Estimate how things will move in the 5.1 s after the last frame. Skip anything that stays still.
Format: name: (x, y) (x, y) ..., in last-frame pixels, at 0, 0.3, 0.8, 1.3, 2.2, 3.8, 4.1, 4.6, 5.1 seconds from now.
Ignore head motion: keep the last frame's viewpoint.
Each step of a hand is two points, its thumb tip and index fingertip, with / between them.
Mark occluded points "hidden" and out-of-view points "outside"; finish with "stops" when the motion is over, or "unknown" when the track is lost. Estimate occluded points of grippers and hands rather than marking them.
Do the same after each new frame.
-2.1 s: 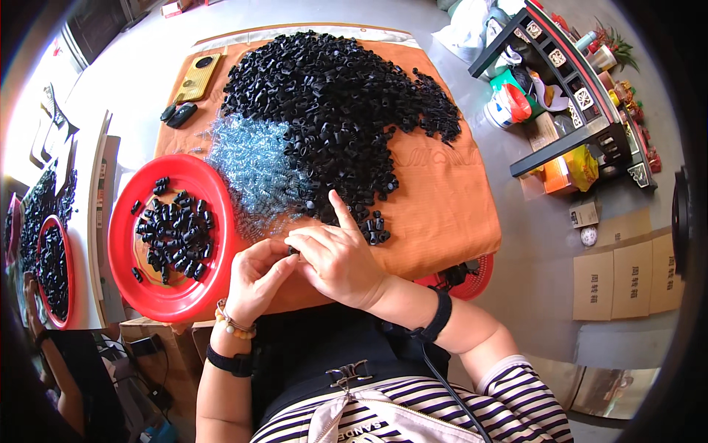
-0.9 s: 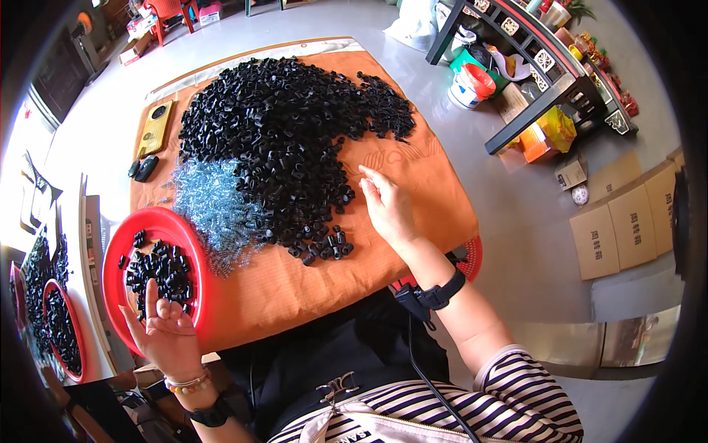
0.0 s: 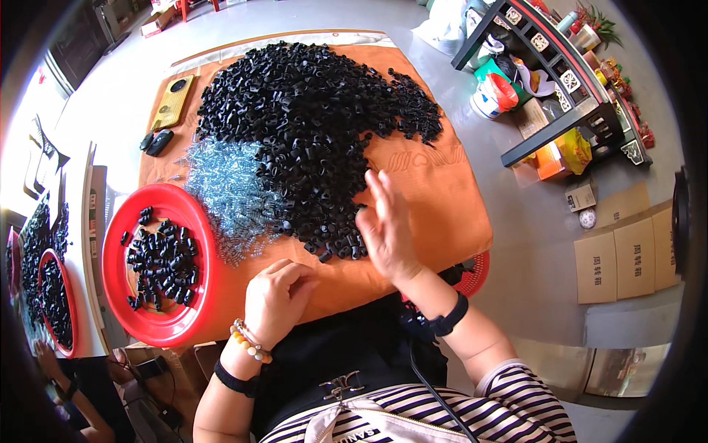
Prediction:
black plastic cord lock housing: hidden hidden hidden (289, 252) (281, 268) (277, 270) stops
left hand: (312, 284)/(310, 275) (325, 281)/(323, 260) (268, 275)/(266, 272) (270, 273)/(267, 271) (284, 274)/(282, 259) (283, 275)/(278, 262) (279, 279)/(280, 263) (281, 281)/(281, 267) (280, 278)/(276, 269)
right hand: (355, 216)/(372, 173) (328, 208)/(346, 166) (312, 225)/(310, 215) (294, 255)/(291, 250) (299, 273)/(298, 267) (297, 266)/(297, 262) (290, 273)/(293, 270) (285, 271)/(294, 270) (313, 239)/(315, 238)

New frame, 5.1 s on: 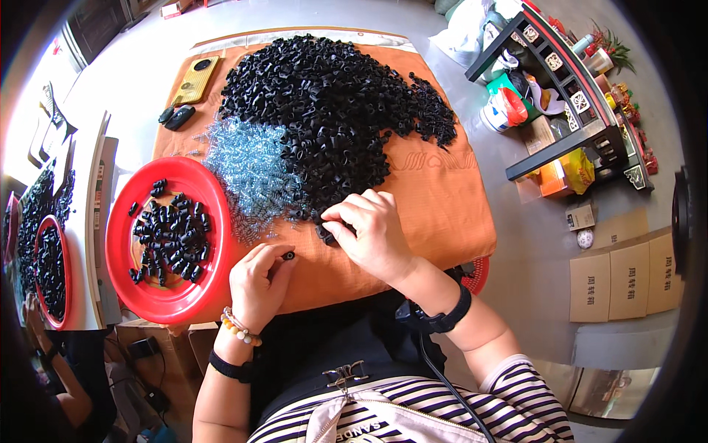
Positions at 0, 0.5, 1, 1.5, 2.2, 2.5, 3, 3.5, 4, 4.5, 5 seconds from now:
left hand: (292, 260)/(289, 250) (294, 255)/(288, 245) (296, 257)/(289, 246) (294, 258)/(290, 244) (289, 259)/(288, 244) (289, 259)/(288, 244) (290, 259)/(286, 247) (293, 259)/(287, 250) (289, 259)/(285, 249) (286, 253)/(282, 248) (280, 251)/(285, 248)
right hand: (330, 224)/(332, 222) (306, 225)/(304, 224) (312, 215)/(313, 216) (310, 241)/(309, 236) (299, 249)/(292, 243) (300, 240)/(294, 237) (297, 244)/(294, 237) (298, 249)/(294, 243) (295, 250)/(292, 244) (292, 250)/(285, 239) (285, 263)/(282, 231)

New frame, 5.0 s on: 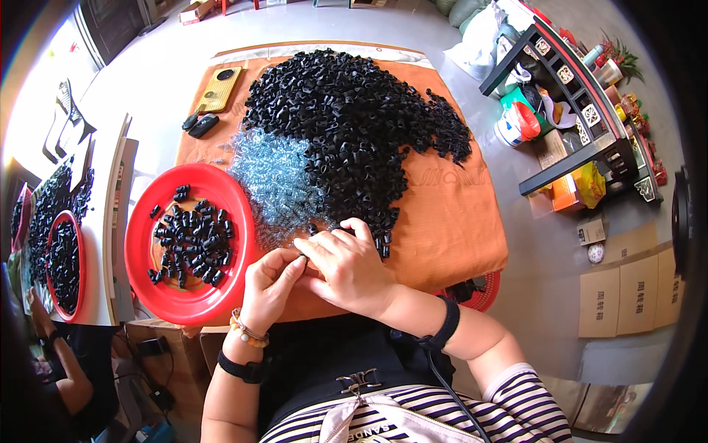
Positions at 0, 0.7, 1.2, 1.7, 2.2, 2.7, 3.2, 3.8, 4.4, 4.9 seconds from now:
black plastic cord lock housing: (313, 230) (313, 230) (313, 230) (313, 230) (315, 231) (316, 237) (311, 259) (314, 264) stops
left hand: (301, 261)/(305, 258) (302, 266)/(308, 258) (210, 249)/(211, 252) (244, 255)/(244, 246) (306, 245)/(311, 228) (315, 240)/(316, 231) (315, 264)/(310, 257) (321, 270)/(314, 259) (319, 272)/(314, 259) (316, 273)/(316, 258)
right hand: (305, 273)/(304, 242) (305, 274)/(305, 251) (382, 215)/(388, 185) (352, 272)/(376, 196) (345, 261)/(359, 191) (345, 259)/(358, 196) (339, 244)/(335, 229) (326, 240)/(326, 235) (328, 251)/(324, 244) (330, 263)/(309, 230)

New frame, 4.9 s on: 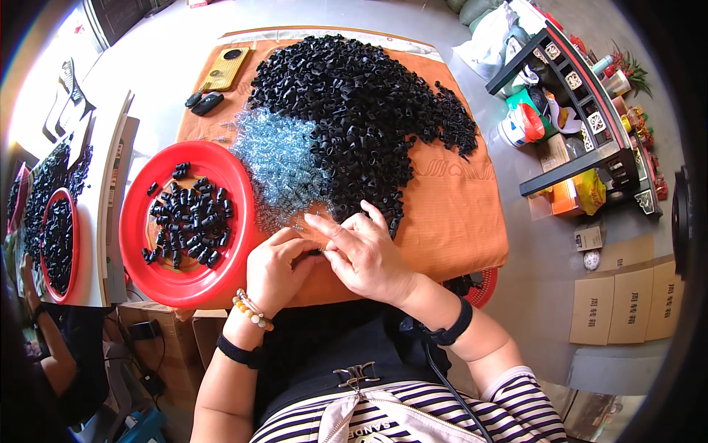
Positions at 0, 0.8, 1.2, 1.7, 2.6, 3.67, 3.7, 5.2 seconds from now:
right hand: (331, 248)/(311, 213) (327, 251)/(310, 206) (326, 249)/(310, 206) (326, 252)/(310, 210) (337, 234)/(345, 233) (395, 204)/(397, 199) (396, 203)/(397, 199) (332, 235)/(321, 222)

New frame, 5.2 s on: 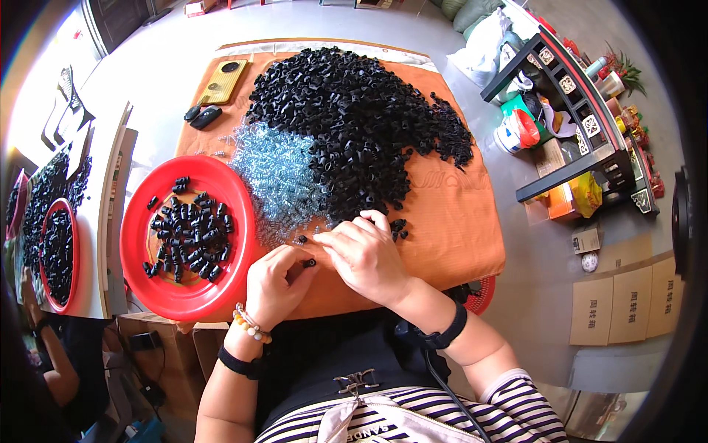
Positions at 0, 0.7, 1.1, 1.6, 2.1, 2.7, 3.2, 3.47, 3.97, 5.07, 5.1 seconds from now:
small black plastic plunger: (302, 239) (309, 248) (310, 252) (311, 256) hidden hidden hidden hidden hidden hidden hidden
right hand: (331, 249)/(320, 237) (327, 256)/(320, 247) (314, 251)/(312, 244) (316, 253)/(317, 251) (320, 258)/(314, 246) (320, 262)/(318, 252) (316, 272)/(310, 241) (317, 273)/(316, 254) (318, 271)/(320, 260) (311, 274)/(307, 242) (311, 274)/(307, 241)

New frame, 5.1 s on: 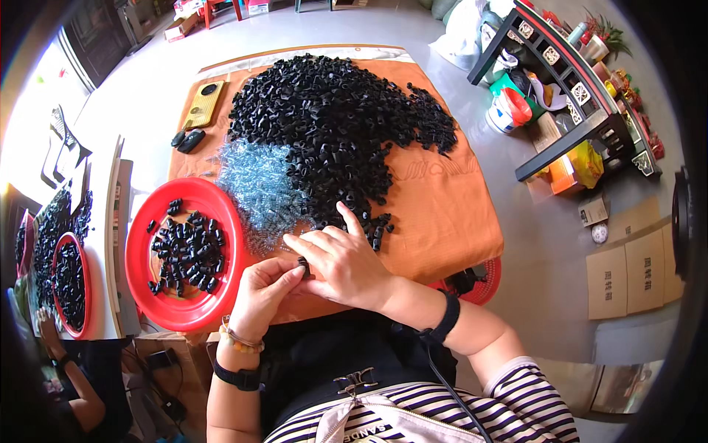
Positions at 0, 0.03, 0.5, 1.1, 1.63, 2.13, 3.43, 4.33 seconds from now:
black plastic cord lock housing: hidden hidden hidden hidden (316, 231) (305, 243) hidden (310, 274)
left hand: (296, 266)/(302, 267) (297, 267)/(303, 268) (308, 277)/(313, 276) (178, 252)/(204, 245) (295, 258)/(295, 254) (291, 258)/(288, 249) (304, 268)/(298, 254) (316, 283)/(312, 264)
right hand: (302, 276)/(293, 246) (301, 276)/(292, 245) (305, 275)/(290, 246) (362, 218)/(362, 208) (326, 234)/(330, 227) (318, 242)/(321, 241) (317, 253)/(318, 245) (327, 256)/(332, 255)

